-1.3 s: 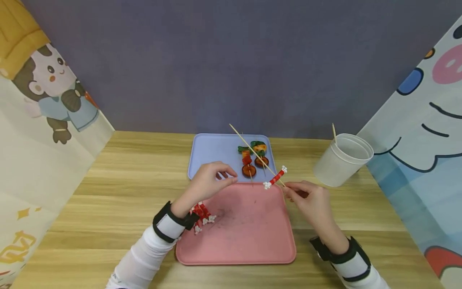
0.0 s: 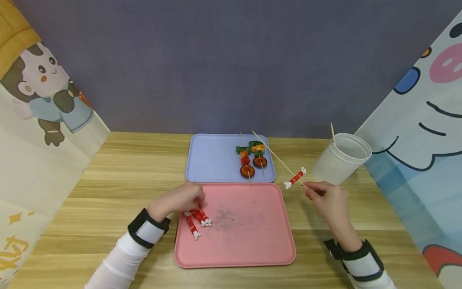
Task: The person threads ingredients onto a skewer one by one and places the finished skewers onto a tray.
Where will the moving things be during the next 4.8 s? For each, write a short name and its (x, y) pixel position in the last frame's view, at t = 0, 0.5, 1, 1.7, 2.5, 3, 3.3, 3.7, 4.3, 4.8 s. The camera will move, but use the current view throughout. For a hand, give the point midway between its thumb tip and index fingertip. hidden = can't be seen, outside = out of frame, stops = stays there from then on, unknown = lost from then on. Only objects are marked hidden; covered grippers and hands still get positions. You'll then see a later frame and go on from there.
wooden skewer: (280, 160) (281, 160) (270, 160) (256, 160) (249, 163) (249, 163) (250, 163) stops
red toy meat piece with white ends: (295, 178) (296, 179) (287, 179) (278, 180) (274, 184) (274, 184) (273, 184) (275, 184) stops
red toy meat piece with white ends: (202, 215) (205, 214) (215, 184) (212, 153) (212, 132) (212, 131) (213, 132) (216, 134) (219, 136) (219, 138)
left hand: (201, 209) (201, 209) (210, 185) (206, 155) (206, 134) (206, 135) (208, 135) (212, 138) (216, 140) (220, 144)
right hand: (307, 188) (308, 187) (300, 188) (291, 190) stops

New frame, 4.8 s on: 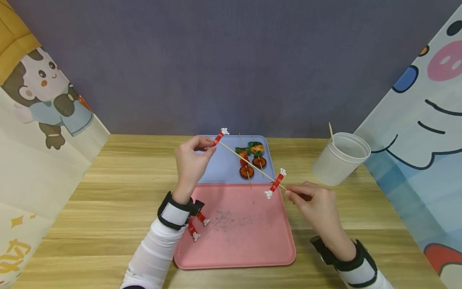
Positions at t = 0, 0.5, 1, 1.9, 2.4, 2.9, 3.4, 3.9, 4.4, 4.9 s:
wooden skewer: (251, 165) (250, 163) (248, 158) (260, 161) (269, 165) (280, 168) (280, 166) (279, 166) (266, 163) (258, 163)
red toy meat piece with white ends: (276, 184) (271, 184) (266, 181) (276, 180) (285, 184) (295, 185) (295, 183) (292, 183) (282, 181) (278, 182)
red toy meat piece with white ends: (217, 139) (243, 153) (257, 167) (270, 172) (279, 175) (288, 176) (288, 174) (287, 174) (275, 172) (270, 173)
red toy meat piece with white ends: (201, 217) (201, 217) (201, 217) (201, 217) (201, 217) (199, 216) (200, 216) (203, 212) (215, 181) (214, 156)
left hand: (218, 146) (240, 161) (253, 174) (231, 181) (207, 207) (196, 212) (195, 212) (198, 208) (209, 182) (210, 159)
right hand: (289, 192) (283, 193) (277, 192) (287, 190) (297, 193) (307, 193) (307, 193) (305, 192) (294, 190) (290, 191)

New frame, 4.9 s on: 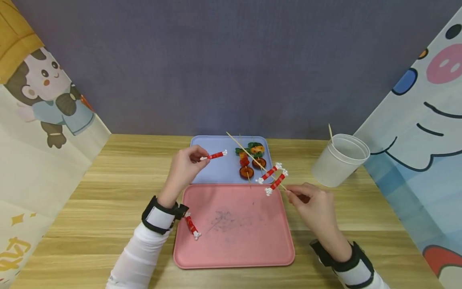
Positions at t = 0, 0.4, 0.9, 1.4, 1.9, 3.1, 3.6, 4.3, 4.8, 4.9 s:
wooden skewer: (258, 163) (251, 161) (247, 162) stops
red toy meat piece with white ends: (277, 182) (273, 182) (270, 184) (269, 185) (269, 185) (270, 184) (268, 185) stops
red toy meat piece with white ends: (269, 173) (264, 172) (261, 175) (260, 176) (260, 175) (261, 175) (259, 176) stops
red toy meat piece with white ends: (214, 156) (212, 141) (210, 131) (210, 130) (210, 130) (209, 132) (208, 132) (211, 132) stops
left hand: (210, 159) (206, 144) (206, 134) (205, 134) (204, 135) (205, 136) (205, 137) (209, 135) stops
right hand: (290, 192) (286, 192) (284, 194) (282, 195) (282, 195) (284, 193) (281, 195) stops

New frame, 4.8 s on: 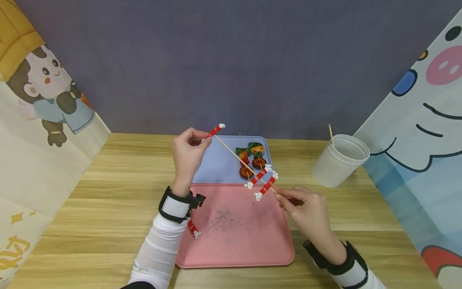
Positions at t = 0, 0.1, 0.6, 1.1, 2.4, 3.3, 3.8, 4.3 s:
wooden skewer: (247, 164) (247, 164) (246, 164) (249, 160) (251, 157) (274, 166) stops
red toy meat piece with white ends: (266, 186) (266, 186) (267, 186) (264, 184) (267, 177) (290, 184) stops
red toy meat piece with white ends: (258, 177) (258, 176) (260, 176) (258, 173) (260, 169) (284, 175) stops
red toy meat piece with white ends: (214, 132) (214, 132) (217, 135) (245, 153) (252, 159) (276, 166) (279, 165) (280, 166)
left hand: (210, 136) (211, 136) (213, 138) (237, 156) (235, 159) (199, 217) (189, 220) (187, 220)
right hand: (279, 196) (279, 196) (280, 195) (275, 194) (278, 187) (301, 192) stops

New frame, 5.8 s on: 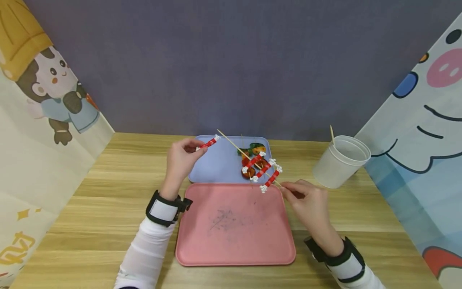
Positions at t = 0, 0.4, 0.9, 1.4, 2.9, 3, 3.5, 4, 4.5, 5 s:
wooden skewer: (250, 159) (249, 158) (241, 160) (242, 161) (245, 163) (245, 163) (246, 160) (246, 160) (244, 157) (240, 155)
red toy meat piece with white ends: (271, 179) (269, 177) (265, 180) (265, 180) (267, 182) (267, 181) (265, 182) (263, 182) (258, 183) (244, 172)
red toy meat piece with white ends: (263, 170) (260, 168) (256, 172) (257, 172) (258, 173) (258, 173) (257, 173) (256, 173) (253, 172) (242, 164)
red toy meat piece with white ends: (253, 161) (250, 159) (246, 164) (246, 164) (247, 164) (247, 164) (248, 163) (248, 163) (246, 161) (240, 154)
red toy meat piece with white ends: (209, 144) (207, 136) (204, 129) (206, 130) (211, 134) (212, 134) (231, 145) (240, 153) (240, 149) (236, 145)
left hand: (206, 147) (205, 138) (201, 130) (204, 132) (209, 136) (211, 137) (229, 149) (238, 157) (237, 153) (206, 155)
right hand: (284, 188) (282, 186) (278, 190) (277, 190) (278, 190) (279, 191) (276, 191) (273, 192) (266, 194) (249, 184)

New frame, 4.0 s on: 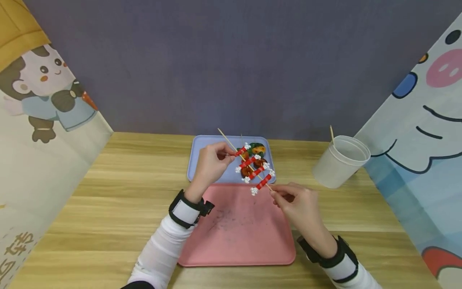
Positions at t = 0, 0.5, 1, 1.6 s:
red toy meat piece with white ends: (263, 182) (258, 183) (244, 172) hidden
red toy meat piece with white ends: (256, 173) (253, 172) (242, 163) hidden
red toy meat piece with white ends: (248, 163) (246, 161) (239, 154) hidden
left hand: (238, 157) (237, 153) (205, 155) unknown
right hand: (273, 192) (266, 194) (249, 184) unknown

